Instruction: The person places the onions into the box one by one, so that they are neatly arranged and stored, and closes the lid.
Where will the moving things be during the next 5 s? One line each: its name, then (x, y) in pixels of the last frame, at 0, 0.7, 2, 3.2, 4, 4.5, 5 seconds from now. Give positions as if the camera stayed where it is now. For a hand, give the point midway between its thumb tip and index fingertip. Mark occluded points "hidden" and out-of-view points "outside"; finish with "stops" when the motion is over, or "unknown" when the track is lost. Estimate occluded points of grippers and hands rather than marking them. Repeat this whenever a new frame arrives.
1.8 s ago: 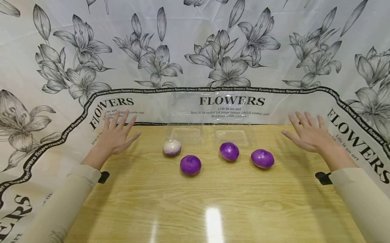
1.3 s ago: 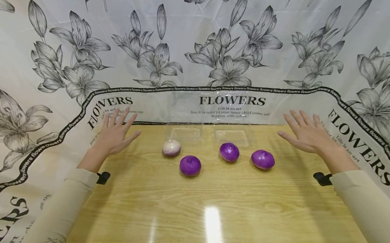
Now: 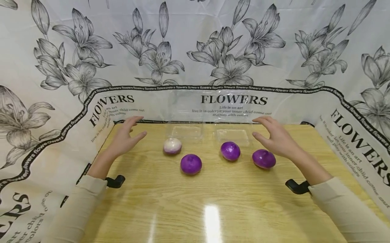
purple onion: (191, 164) (191, 164) (191, 164) (191, 164) (193, 162) (192, 152) (190, 141)
left hand: (152, 124) (159, 127) (169, 129) (174, 130) stops
right hand: (258, 127) (229, 139) (200, 158) (195, 162) (198, 160) (196, 151) (194, 140)

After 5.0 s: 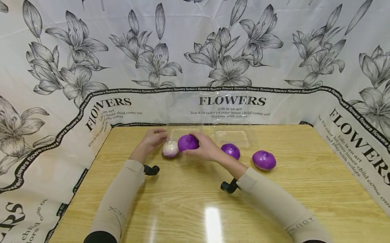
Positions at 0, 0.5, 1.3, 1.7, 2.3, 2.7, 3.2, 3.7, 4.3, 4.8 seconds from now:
purple onion: (188, 144) (186, 134) (180, 129) stops
right hand: (192, 143) (190, 134) (184, 129) (183, 130) (182, 129) (183, 128) (189, 127) (190, 134) (183, 144) (177, 148)

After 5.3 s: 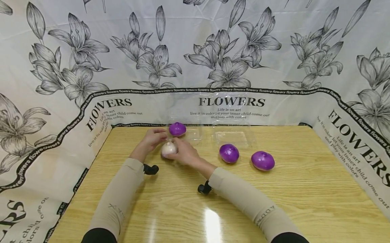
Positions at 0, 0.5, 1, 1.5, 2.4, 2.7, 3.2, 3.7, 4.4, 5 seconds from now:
white and purple onion: (170, 150) (169, 151) (170, 151) (171, 150) (180, 144) (185, 137) (190, 131) (193, 128) stops
right hand: (174, 148) (174, 148) (175, 149) (175, 149) (185, 144) (190, 136) (195, 131) (198, 128) (198, 125) (197, 128)

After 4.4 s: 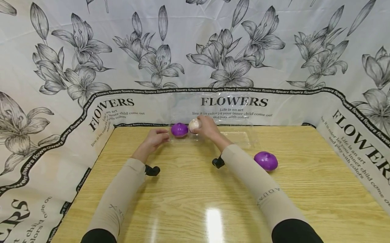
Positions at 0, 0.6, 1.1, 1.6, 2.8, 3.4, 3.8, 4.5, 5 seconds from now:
right hand: (201, 125) (199, 128) (200, 130) (205, 118) (211, 104) (210, 101) (211, 101) (211, 105) (211, 107)

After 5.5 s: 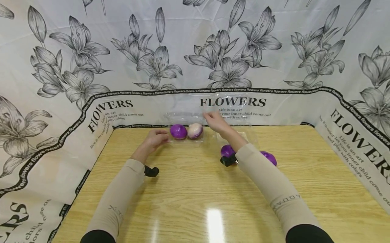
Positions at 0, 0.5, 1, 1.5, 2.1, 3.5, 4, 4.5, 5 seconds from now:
left hand: (175, 135) (175, 134) (170, 129) (171, 132) (173, 136) (172, 136) (172, 135) (181, 136) (193, 137)
right hand: (209, 114) (209, 121) (210, 126) (210, 130) (210, 133) (208, 135) (212, 135) (234, 137) (257, 140)

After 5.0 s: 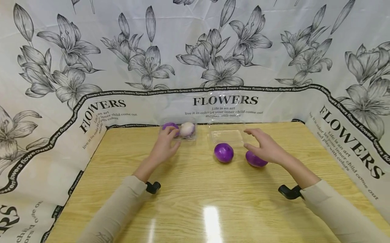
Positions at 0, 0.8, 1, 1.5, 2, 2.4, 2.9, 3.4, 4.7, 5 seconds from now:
large purple onion: (257, 158) (257, 158) (257, 158) (258, 157) (258, 156) (257, 156) (257, 154) (252, 141) (237, 130) (233, 131)
left hand: (187, 136) (211, 133) (214, 131) (216, 131) (216, 134) stops
right hand: (249, 137) (261, 153) (260, 155) (259, 156) (259, 155) (259, 155) (259, 154) (256, 140) (240, 128) (237, 129)

